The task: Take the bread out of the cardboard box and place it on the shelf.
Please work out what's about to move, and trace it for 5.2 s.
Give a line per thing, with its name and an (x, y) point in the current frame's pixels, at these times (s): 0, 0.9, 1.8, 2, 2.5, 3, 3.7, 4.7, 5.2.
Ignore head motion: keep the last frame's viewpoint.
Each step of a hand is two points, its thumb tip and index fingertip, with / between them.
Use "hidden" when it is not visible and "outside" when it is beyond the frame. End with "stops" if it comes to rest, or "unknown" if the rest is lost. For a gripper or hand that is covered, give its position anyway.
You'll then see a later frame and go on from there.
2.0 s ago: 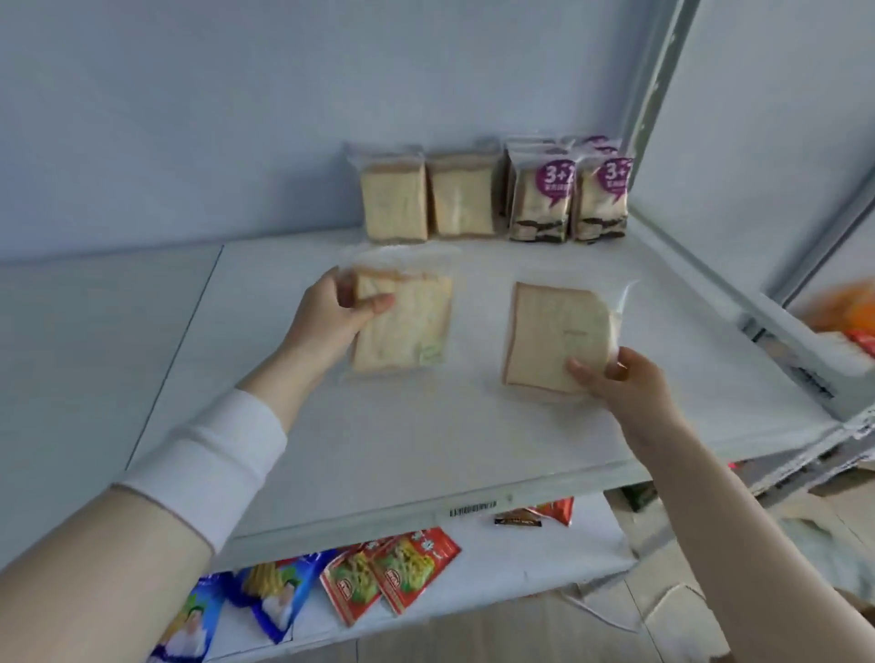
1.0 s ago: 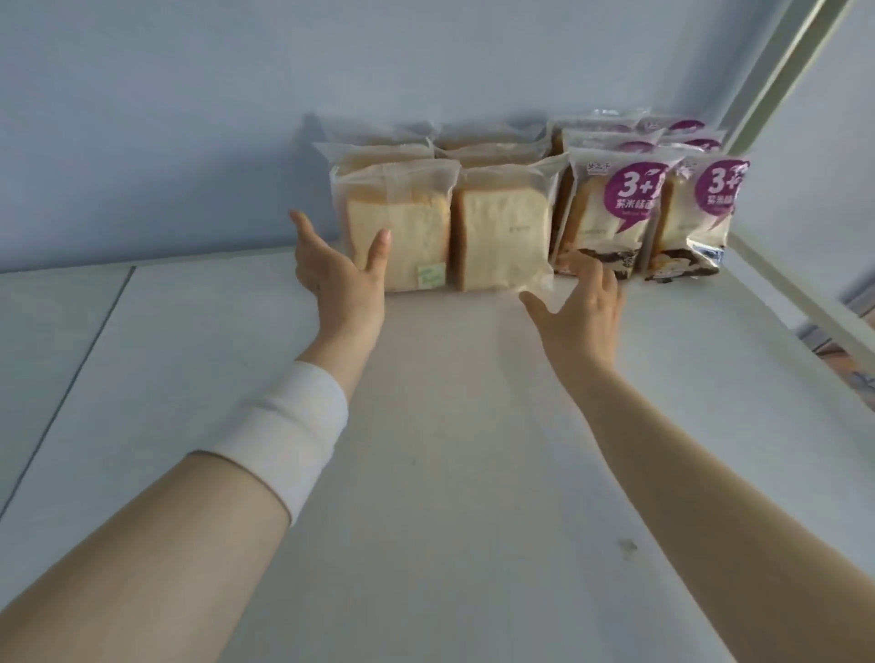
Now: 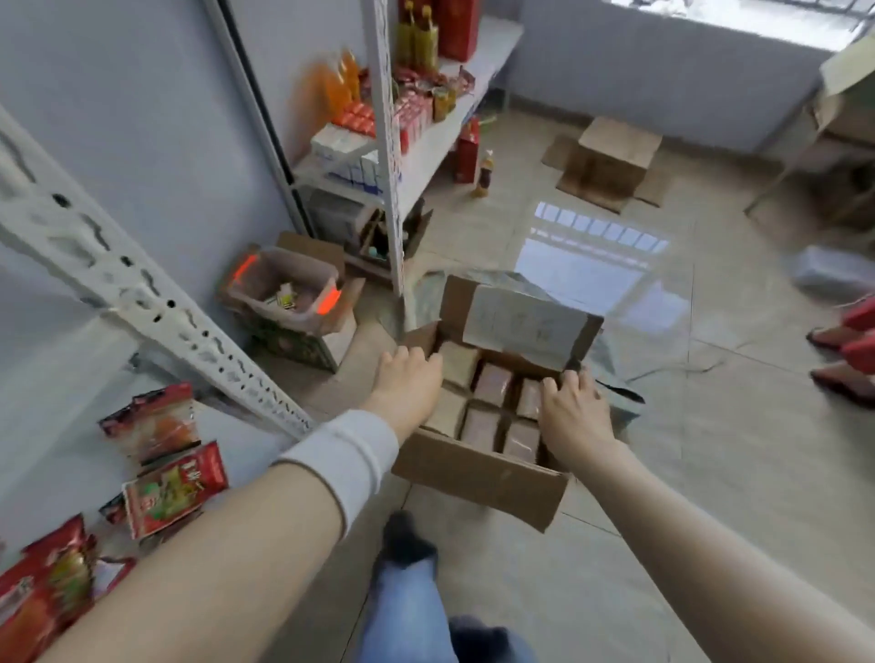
bagged white bread slice: (458, 364) (468, 363) (339, 376) outside hidden outside outside stops
bagged white bread slice: (444, 411) (439, 426) (454, 444) (321, 453) outside outside outside stops
bagged white bread slice: hidden hidden hidden hidden hidden hidden hidden (459, 388) (448, 414)
left hand: (428, 386)/(427, 366) (463, 363)/(446, 333) (314, 359)/(303, 359) outside unknown
right hand: (556, 409)/(549, 388) (436, 410)/(452, 422) (468, 463)/(467, 458) (337, 484)/(348, 464) unknown

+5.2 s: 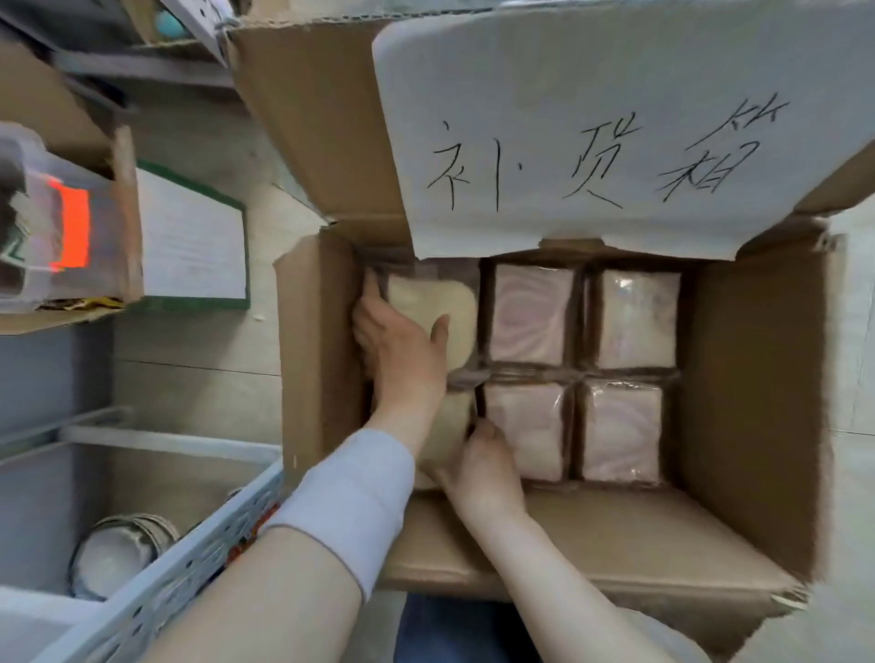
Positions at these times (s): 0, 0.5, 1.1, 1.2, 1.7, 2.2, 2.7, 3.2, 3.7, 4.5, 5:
bagged white bread slice: (435, 317) (465, 323) (530, 340) (537, 340) hidden hidden hidden hidden hidden hidden hidden
bagged white bread slice: (444, 435) (481, 458) (593, 505) (613, 508) hidden hidden hidden hidden hidden hidden hidden
left hand: (443, 314)/(365, 272) (452, 314)/(402, 288) (506, 344)/(460, 328) (517, 346)/(482, 339) unknown
right hand: (417, 456)/(464, 423) (476, 474)/(500, 468) (598, 508)/(606, 493) (616, 500)/(623, 489) unknown

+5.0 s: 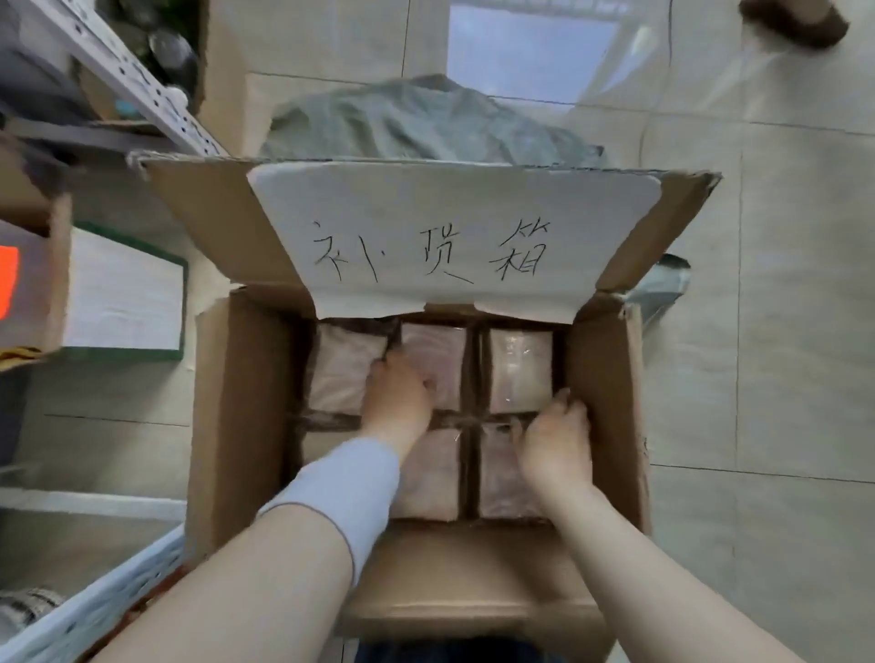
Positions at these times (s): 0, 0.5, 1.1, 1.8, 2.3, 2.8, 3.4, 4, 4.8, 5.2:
bagged purple swirl bread: (433, 362) (443, 366) outside hidden hidden hidden hidden hidden hidden hidden
bagged purple swirl bread: (520, 369) (499, 369) outside hidden hidden hidden hidden hidden hidden hidden
left hand: (426, 376)/(396, 350) (438, 363)/(410, 341) outside unknown
right hand: (518, 416)/(571, 386) (492, 391)/(537, 381) outside unknown

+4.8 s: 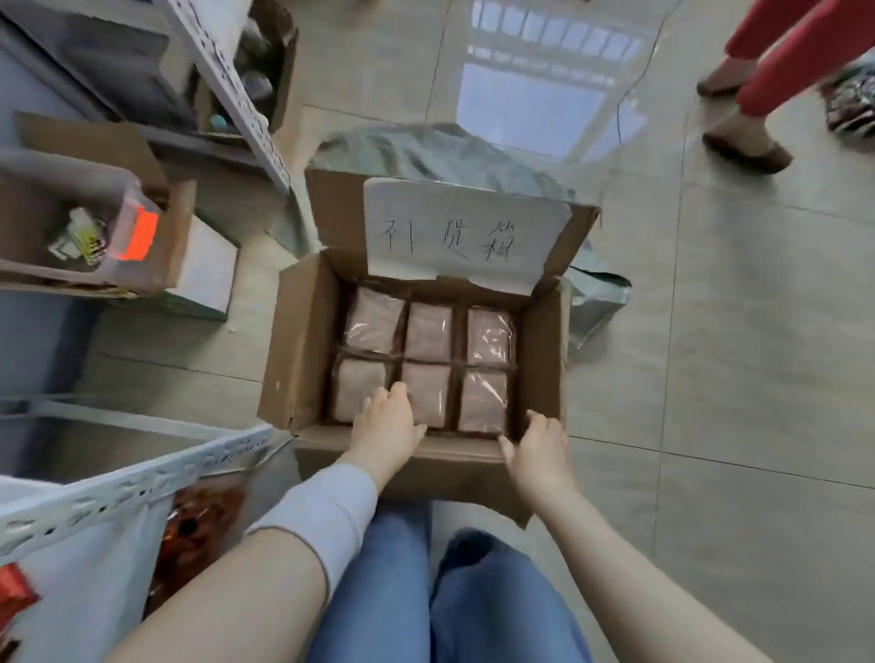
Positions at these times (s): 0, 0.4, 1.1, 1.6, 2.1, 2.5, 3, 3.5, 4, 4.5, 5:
bagged purple swirl bread: (425, 394) (427, 393) (404, 389) hidden hidden hidden hidden hidden hidden hidden hidden
bagged purple swirl bread: (483, 402) (482, 400) (499, 395) outside hidden hidden hidden hidden hidden hidden hidden
bagged purple swirl bread: hidden hidden (436, 404) (436, 404) (436, 404) (436, 404) (436, 404) (436, 404) (436, 404) (436, 404) (428, 387)
left hand: (423, 424)/(405, 394) (431, 390)/(398, 369) (398, 379)/(372, 363) unknown
right hand: (503, 434)/(533, 410) (479, 414)/(506, 413) (508, 404)/(521, 403) outside unknown

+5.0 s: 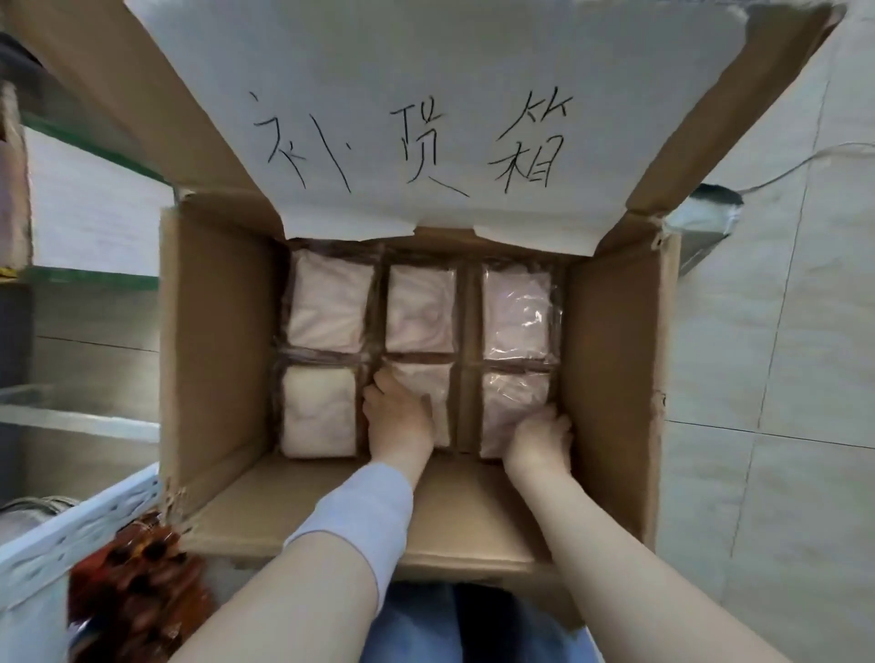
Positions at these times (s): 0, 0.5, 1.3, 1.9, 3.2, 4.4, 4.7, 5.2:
bagged purple swirl bread: (420, 309) (420, 309) (420, 309) (420, 309) (420, 309) (420, 309) (423, 308) (432, 348)
bagged purple swirl bread: (517, 314) (517, 314) (517, 314) (517, 314) (517, 314) (517, 314) (515, 314) (510, 374)
left hand: (423, 391)/(378, 368) (446, 396)/(413, 393) unknown
right hand: (526, 429)/(545, 412) (492, 440)/(521, 433) unknown

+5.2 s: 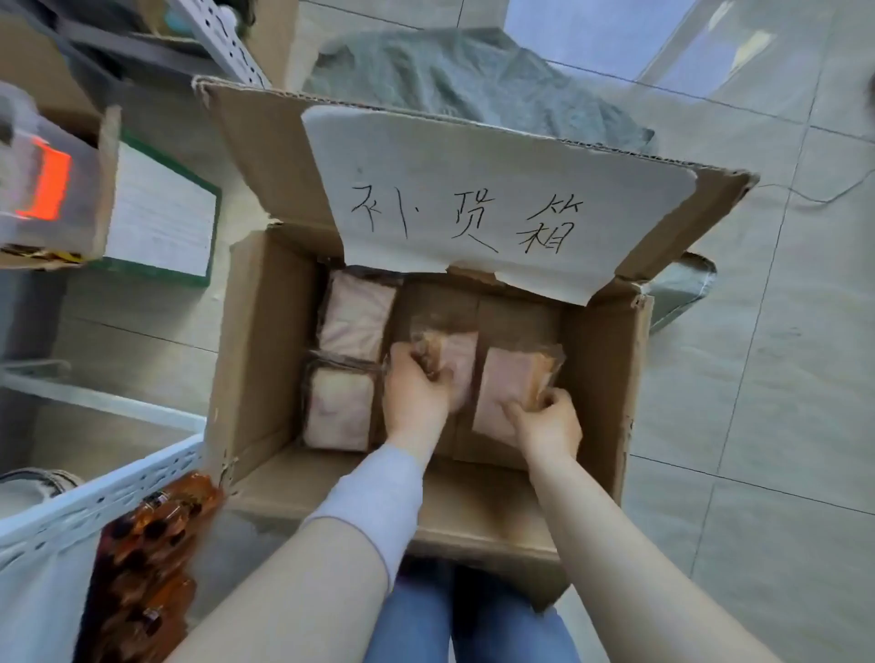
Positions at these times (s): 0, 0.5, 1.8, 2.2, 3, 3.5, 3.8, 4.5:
bagged purple swirl bread: (355, 316) (355, 316) (355, 316) (355, 316) (355, 316) (355, 316) (367, 314) (260, 478)
bagged purple swirl bread: (339, 407) (339, 407) (339, 407) (339, 407) (339, 407) (339, 407) (357, 417) (457, 505)

